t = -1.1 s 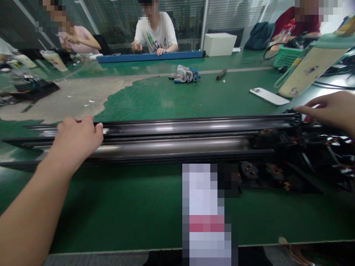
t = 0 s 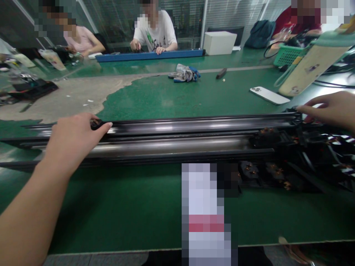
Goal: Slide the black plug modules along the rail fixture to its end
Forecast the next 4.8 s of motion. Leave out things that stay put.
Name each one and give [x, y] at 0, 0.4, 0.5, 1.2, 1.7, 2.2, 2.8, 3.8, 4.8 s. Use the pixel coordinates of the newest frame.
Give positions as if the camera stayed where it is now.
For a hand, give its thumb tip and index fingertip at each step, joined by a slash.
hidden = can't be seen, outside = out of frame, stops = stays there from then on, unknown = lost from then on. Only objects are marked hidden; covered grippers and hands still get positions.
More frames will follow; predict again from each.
black plug module with copper contacts: [97, 125] [103, 126] [106, 126] [116, 127] [117, 127] [120, 127] [130, 126] [146, 126] [163, 124]
left hand: [110, 124]/[97, 126] [113, 122]/[102, 126] [114, 121]/[104, 125] [113, 117]/[110, 125] [113, 116]/[109, 125] [115, 117]/[111, 127] [124, 120]/[122, 128] [136, 128]/[141, 122] [144, 137]/[154, 127]
right hand: [296, 111]/[304, 115] [296, 111]/[303, 115] [295, 111]/[303, 114] [292, 111]/[300, 115] [292, 111]/[299, 114] [292, 111]/[299, 115] [291, 112]/[298, 115] [288, 111]/[300, 119] [289, 112]/[298, 120]

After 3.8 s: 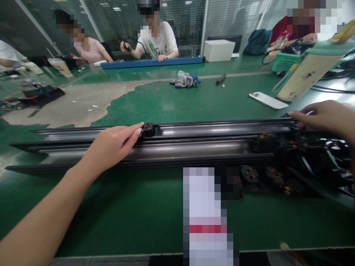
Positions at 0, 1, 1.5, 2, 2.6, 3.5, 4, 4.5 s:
black plug module with copper contacts: [149, 130] [165, 129] [168, 129] [170, 129] [174, 128] [191, 127] [200, 127] [207, 126]
left hand: [140, 133]/[144, 126] [147, 141]/[156, 131] [152, 139]/[159, 133] [164, 125]/[162, 134] [168, 121]/[164, 132] [186, 131]/[185, 132] [189, 138]/[193, 132] [190, 143]/[199, 133]
right hand: [288, 116]/[299, 123] [288, 116]/[298, 124] [285, 116]/[296, 126] [280, 117]/[292, 125] [287, 113]/[295, 119] [237, 125]/[234, 128] [231, 130]/[219, 126] [223, 138]/[205, 127]

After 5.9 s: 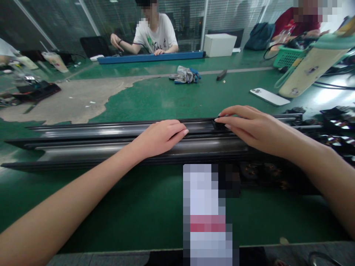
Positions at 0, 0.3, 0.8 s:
black plug module with copper contacts: [222, 124] [225, 124] [231, 123]
right hand: [230, 127]/[213, 124] [234, 126]/[217, 126] [230, 125]/[221, 122]

